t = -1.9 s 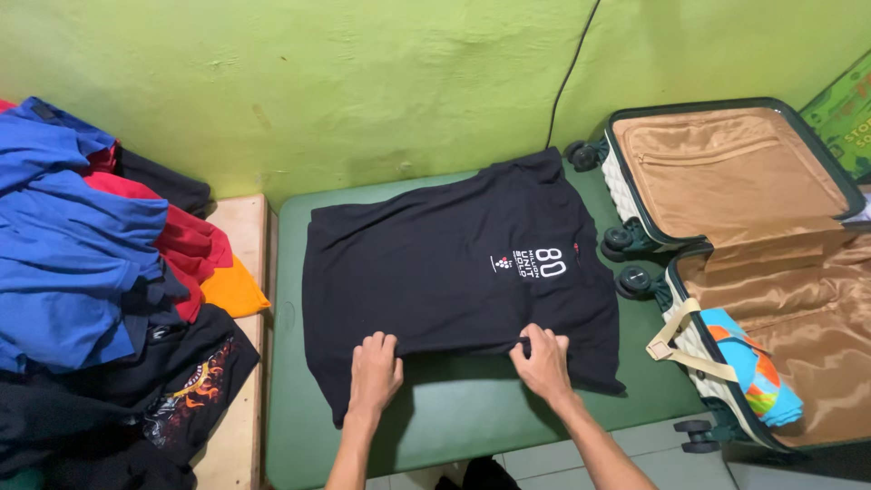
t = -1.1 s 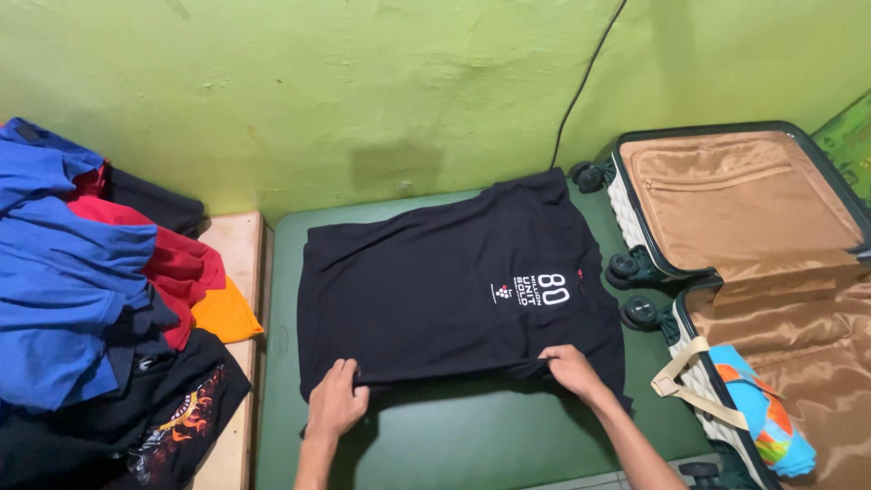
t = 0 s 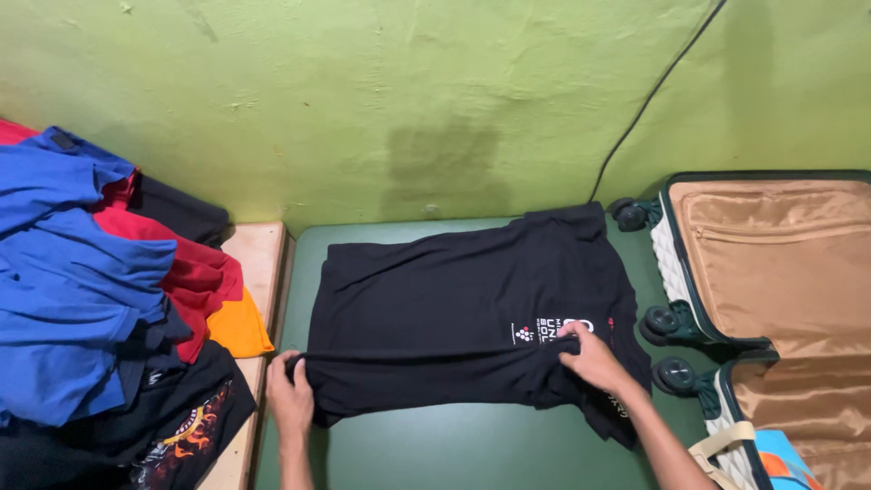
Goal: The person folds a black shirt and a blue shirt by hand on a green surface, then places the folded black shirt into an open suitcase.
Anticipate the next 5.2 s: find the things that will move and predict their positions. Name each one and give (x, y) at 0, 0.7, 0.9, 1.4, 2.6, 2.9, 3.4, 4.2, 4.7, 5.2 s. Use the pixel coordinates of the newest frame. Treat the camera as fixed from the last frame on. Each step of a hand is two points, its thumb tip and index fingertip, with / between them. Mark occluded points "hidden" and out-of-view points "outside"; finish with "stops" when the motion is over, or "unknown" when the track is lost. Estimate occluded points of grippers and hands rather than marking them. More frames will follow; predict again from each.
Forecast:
black T-shirt with white lettering: (476, 316) (468, 310) (465, 306) (465, 303) (467, 306) (467, 306) (466, 303) (466, 302) (470, 305) (466, 297)
left hand: (299, 360)/(294, 353) (303, 339)/(307, 323) (304, 333)/(309, 318) (306, 337)/(292, 331) (302, 387)/(304, 382) (306, 386)/(307, 378) (287, 374)/(283, 371) (314, 348)/(314, 331) (318, 335)/(316, 329) (298, 329)/(299, 324)
right hand: (564, 356)/(564, 336) (567, 304)/(578, 300) (561, 286)/(572, 284) (535, 303)/(538, 281) (497, 348)/(510, 322) (458, 371)/(456, 358) (459, 388)/(460, 370) (517, 345)/(536, 321) (531, 334)/(528, 327) (529, 317)/(525, 313)

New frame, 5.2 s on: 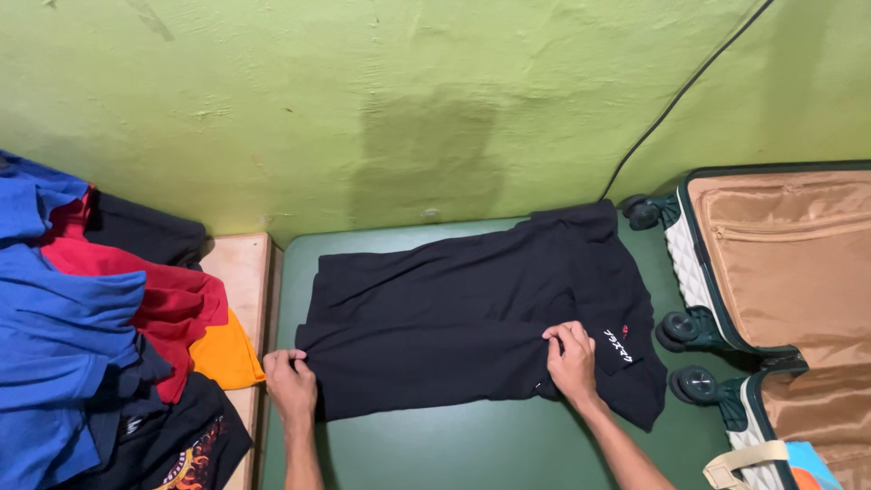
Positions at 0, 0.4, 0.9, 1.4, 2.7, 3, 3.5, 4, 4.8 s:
left hand: (297, 360)/(299, 355) (330, 341)/(331, 321) (318, 336)/(309, 327) (350, 359)/(329, 343) (359, 399)/(342, 370) (361, 402)/(341, 374) (408, 388)/(395, 368) (530, 380)/(525, 364) (534, 385)/(513, 352)
right hand: (551, 338)/(547, 334) (552, 330)/(543, 310) (551, 307)/(559, 301) (522, 342)/(537, 315) (565, 391)/(569, 362) (571, 388)/(569, 365) (575, 385)/(571, 369) (639, 390)/(634, 380) (635, 384)/(653, 363)

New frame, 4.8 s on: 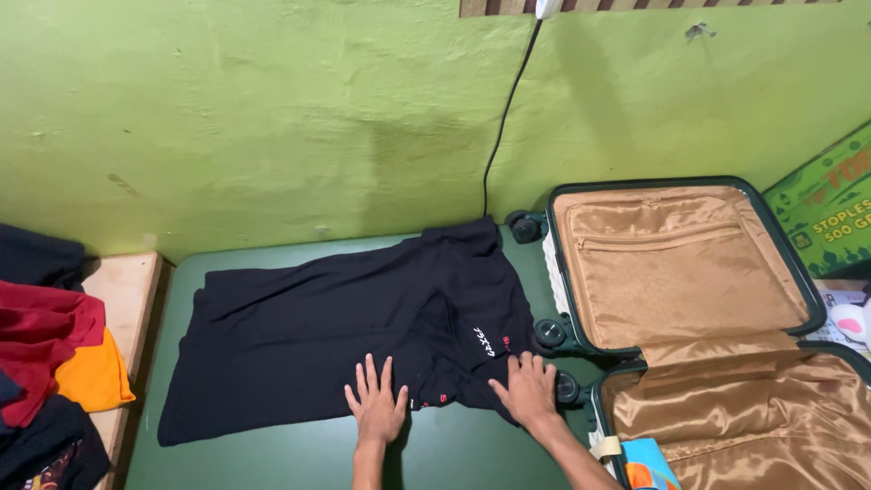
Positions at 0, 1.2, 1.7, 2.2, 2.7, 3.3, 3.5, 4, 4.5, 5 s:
left hand: (404, 389)/(387, 358) (426, 343)/(440, 320) (448, 295)/(461, 269) (432, 293)/(432, 255) (386, 360)/(361, 336) (384, 364)/(360, 337) (384, 362)/(360, 336) (369, 374)/(341, 353) stops
right hand: (493, 382)/(514, 361) (482, 335)/(493, 321) (483, 364)/(487, 334) (486, 353)/(495, 326) (518, 352)/(505, 336) (498, 358)/(512, 340) (503, 370)/(524, 336) (525, 378)/(529, 341) (538, 380)/(535, 349) (503, 365)/(507, 353)

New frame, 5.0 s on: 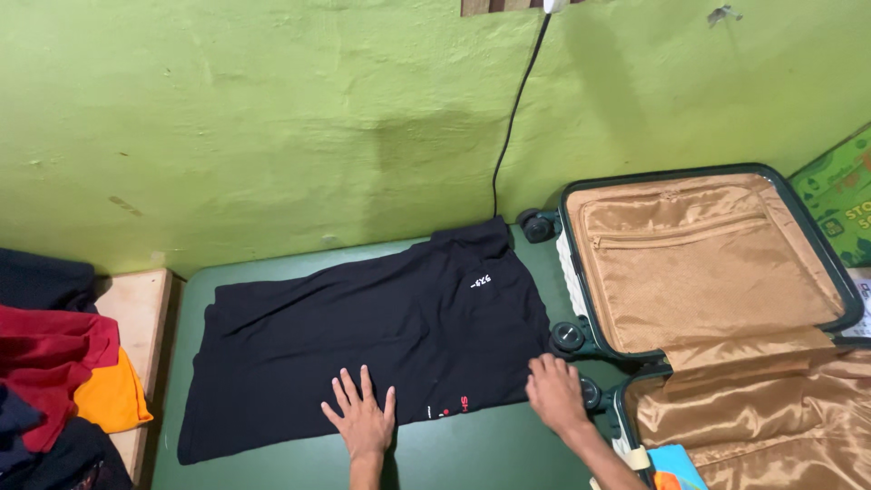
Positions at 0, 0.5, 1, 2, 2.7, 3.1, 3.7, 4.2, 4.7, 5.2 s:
left hand: (390, 391)/(361, 367) (409, 343)/(407, 334) (423, 330)/(423, 319) (418, 320)/(419, 311) (422, 343)/(424, 341) (418, 375)/(429, 367) (440, 386)/(437, 358) (422, 386)/(392, 356) (335, 411)/(314, 384) (265, 443)/(269, 428)
right hand: (529, 378)/(532, 365) (512, 333)/(515, 324) (495, 319)/(495, 310) (490, 304)/(508, 283) (506, 343)/(498, 322) (530, 380)/(518, 368) (487, 406)/(489, 372) (470, 406)/(484, 364) (462, 409)/(486, 362) (438, 414)/(429, 391)

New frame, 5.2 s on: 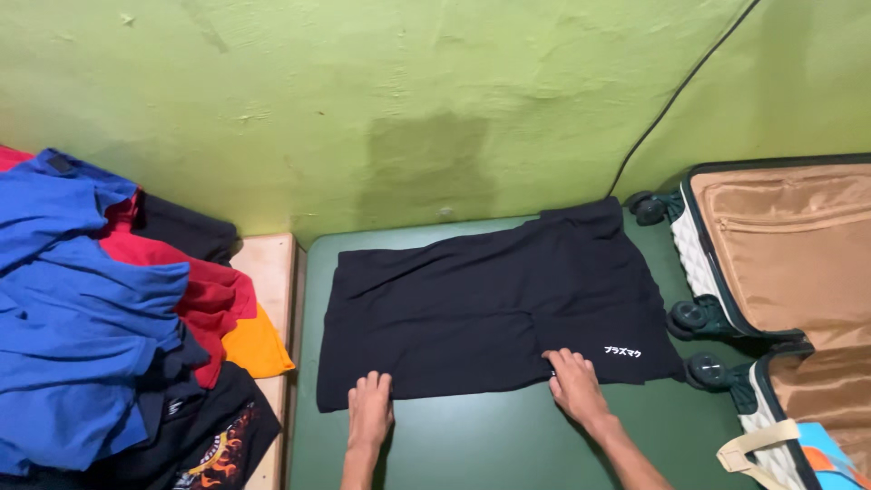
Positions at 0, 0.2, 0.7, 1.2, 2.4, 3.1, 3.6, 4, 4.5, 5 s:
black T-shirt with white lettering: (490, 314) (489, 323) (481, 322) (484, 321) (482, 324) (483, 324) (478, 320) (474, 322) (484, 344) (487, 352)
left hand: (383, 397)/(387, 383) (382, 405)/(384, 391) (376, 363)/(375, 357) (356, 312)/(352, 301) (352, 278)/(344, 263) (331, 267)/(323, 264) (319, 261)/(314, 260) (315, 267)/(309, 264) (311, 315)/(311, 310) (314, 368)/(315, 368)
right hand: (555, 378)/(545, 355) (550, 393)/(544, 370) (526, 354)/(523, 337) (520, 293)/(518, 279) (519, 249)/(516, 237) (524, 240)/(529, 229) (528, 242)/(532, 231) (536, 261)/(547, 247) (566, 303)/(564, 289) (574, 349)/(566, 329)

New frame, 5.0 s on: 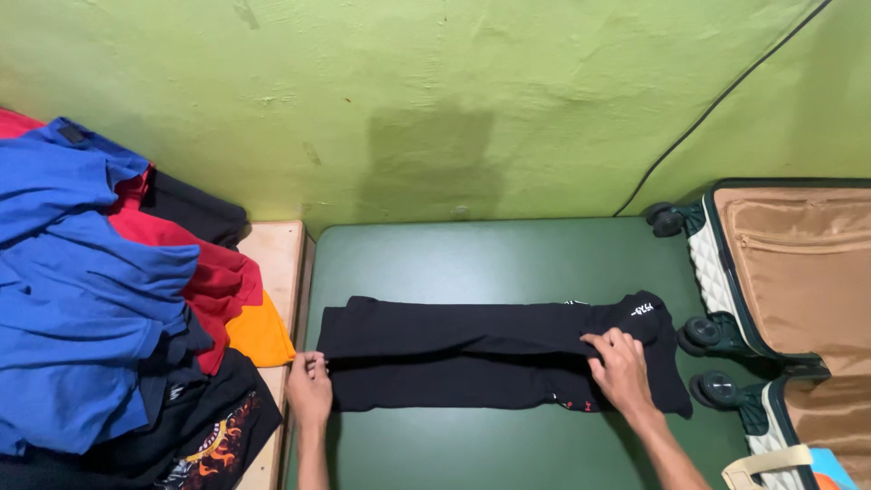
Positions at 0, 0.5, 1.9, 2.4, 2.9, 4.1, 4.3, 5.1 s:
left hand: (322, 357)/(323, 356) (336, 368)/(329, 364) (346, 341)/(339, 341) (338, 372)/(338, 363) (346, 309)/(339, 309) (364, 343)/(359, 312) (365, 352)/(340, 309) (375, 371)/(337, 310)
right hand: (591, 360)/(584, 339) (573, 386)/(576, 369) (553, 384)/(552, 376) (550, 399)/(550, 389) (507, 365)/(508, 352) (420, 352)/(424, 315) (420, 354)/(433, 314) (517, 357)/(540, 322)

